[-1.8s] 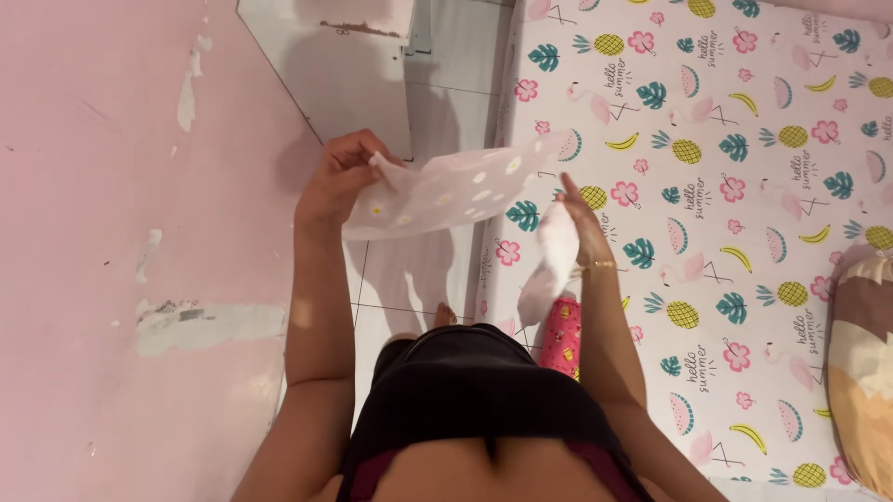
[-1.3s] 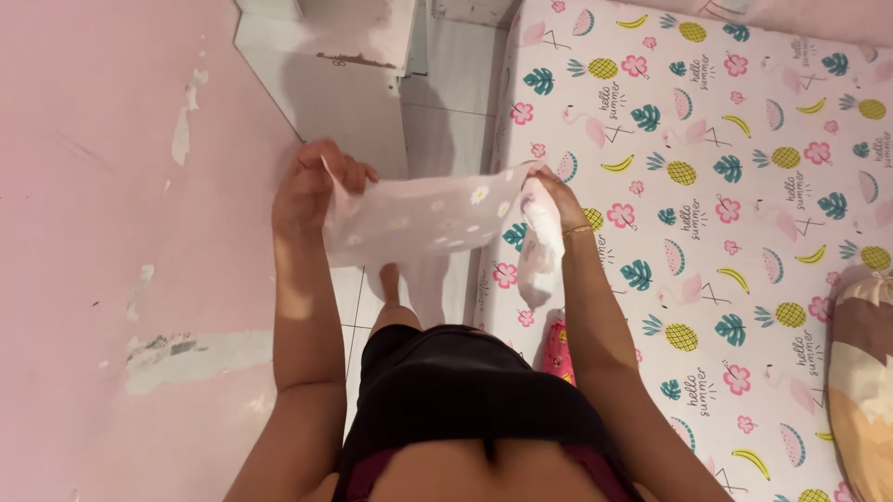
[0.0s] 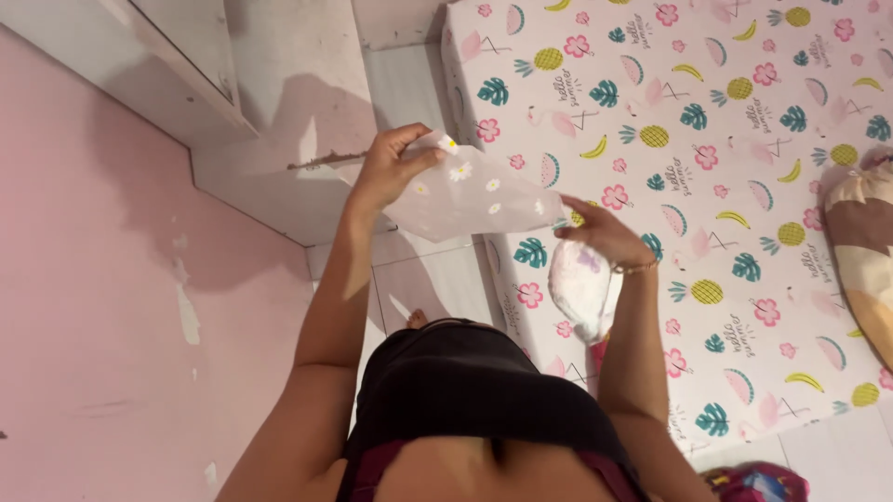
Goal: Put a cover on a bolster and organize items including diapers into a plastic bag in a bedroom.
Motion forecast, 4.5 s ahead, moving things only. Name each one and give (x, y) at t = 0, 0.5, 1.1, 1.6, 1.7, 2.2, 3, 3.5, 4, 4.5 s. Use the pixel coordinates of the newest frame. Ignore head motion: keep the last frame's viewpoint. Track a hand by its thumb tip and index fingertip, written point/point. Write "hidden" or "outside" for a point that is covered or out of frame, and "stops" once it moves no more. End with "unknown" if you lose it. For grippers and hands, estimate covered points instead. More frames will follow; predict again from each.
translucent daisy-print plastic bag: (463, 192) (454, 186) (443, 185) (431, 193) (431, 193) (447, 193) (399, 201) (402, 209) (416, 195) (461, 192)
white diaper with purple print: (580, 286) (542, 259) (536, 256) (531, 255) (533, 256) (553, 258) (542, 254) (535, 257) (521, 239) (524, 229)
left hand: (442, 157)/(438, 154) (411, 143)/(411, 139) (398, 153)/(396, 148) (394, 151)/(394, 147) (396, 151)/(397, 147) (377, 134)/(380, 143) (365, 152)/(368, 157) (361, 156)/(363, 163) (344, 134)/(348, 142) (444, 145)/(431, 113)
right hand: (557, 236)/(555, 193) (558, 211)/(556, 193) (543, 193)/(552, 196) (536, 194)/(534, 199) (538, 199)/(532, 204) (574, 191)/(571, 201) (516, 208)/(523, 173) (505, 215)/(511, 196) (517, 191)/(523, 191) (525, 172)/(525, 183)

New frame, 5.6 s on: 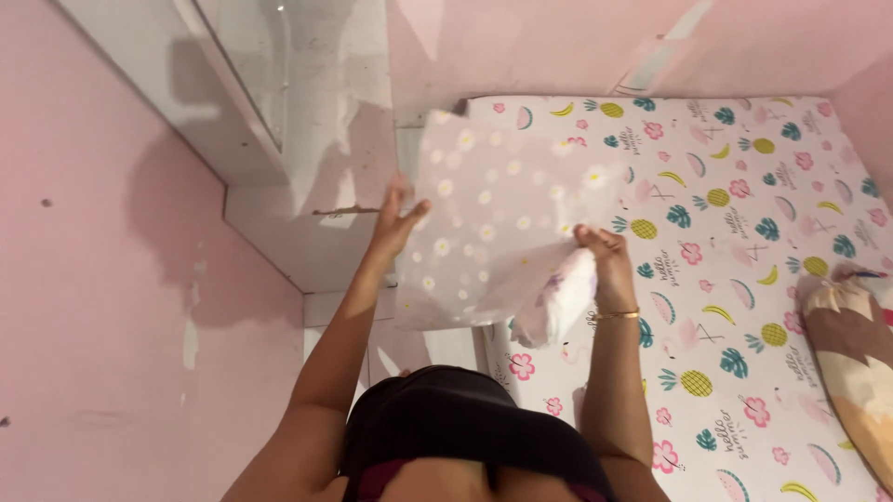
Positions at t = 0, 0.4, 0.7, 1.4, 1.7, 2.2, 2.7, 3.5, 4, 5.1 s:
translucent daisy-print plastic bag: (491, 216) (465, 231) (475, 250) (490, 242) (490, 233) (474, 257) (504, 228) (496, 174) (552, 84) outside
white diaper with purple print: (558, 297) (575, 340) (558, 303) (558, 288) (561, 295) (516, 306) (546, 302) (535, 218) (554, 121) (510, 11)
left hand: (430, 203)/(403, 176) (419, 201)/(416, 204) (416, 198)/(416, 205) (431, 218)/(426, 210) (436, 196)/(431, 194) (497, 229)/(505, 188) (465, 245)/(465, 240) (477, 187)/(482, 194) (549, 119)/(546, 122) (490, 3)/(496, 3)
right hand: (580, 232)/(574, 232) (547, 284)/(546, 282) (581, 252)/(575, 250) (599, 243)/(597, 240) (600, 251)/(596, 249) (507, 251)/(521, 268) (560, 235)/(558, 240) (587, 162)/(582, 158) (605, 67)/(611, 72) outside

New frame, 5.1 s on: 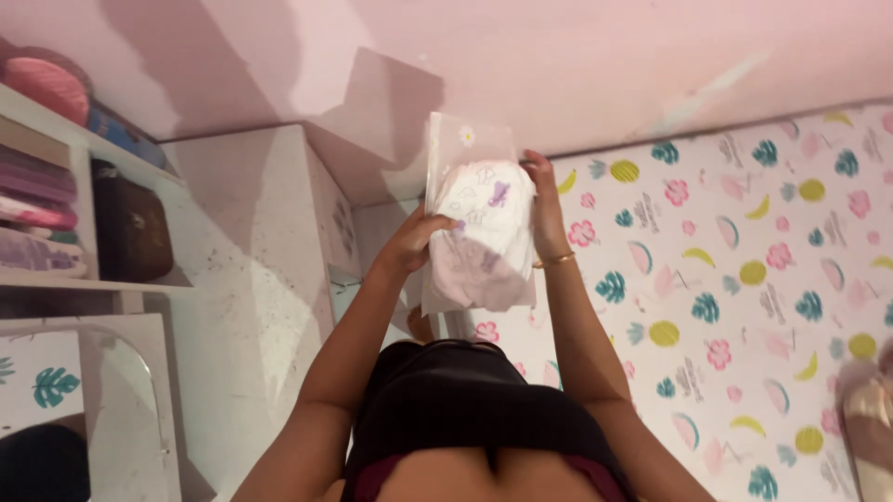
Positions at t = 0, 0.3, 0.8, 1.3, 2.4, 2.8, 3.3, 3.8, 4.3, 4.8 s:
translucent daisy-print plastic bag: (477, 209) (456, 176) (358, 145) (284, 155) (289, 167) (286, 170) (282, 167) (275, 169) stops
white diaper with purple print: (483, 233) (454, 193) (369, 155) (299, 154) (288, 165) (280, 166) (262, 157) stops
left hand: (452, 224)/(462, 203) (426, 183)/(431, 159) (346, 166)/(339, 153) (283, 177)/(269, 171) (289, 190)/(277, 193) (275, 188)/(272, 200) (313, 171)/(243, 166) (304, 161)/(236, 162) (302, 166)/(235, 164) (300, 166)/(229, 171)
right hand: (537, 163)/(524, 152) (525, 149)/(491, 162) (380, 99)/(372, 93) (270, 102)/(258, 96) (300, 161)/(262, 141) (297, 142)/(263, 128) (287, 135)/(254, 126) (283, 143)/(242, 124) (257, 169)/(227, 162) (248, 156)/(218, 131)

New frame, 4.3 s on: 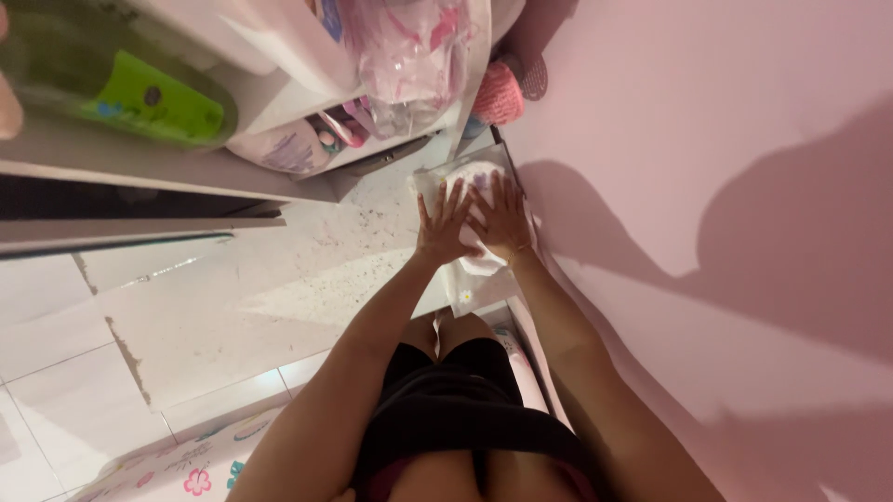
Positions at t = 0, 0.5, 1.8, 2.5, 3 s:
left hand: (480, 257)/(468, 191) (479, 258)/(459, 190) (484, 273)/(466, 212) (518, 335)/(547, 296) (524, 427)/(572, 409)
right hand: (466, 218)/(468, 186) (477, 210)/(499, 175) (494, 266)/(517, 237) (538, 359)/(574, 348) (534, 458)/(573, 474)

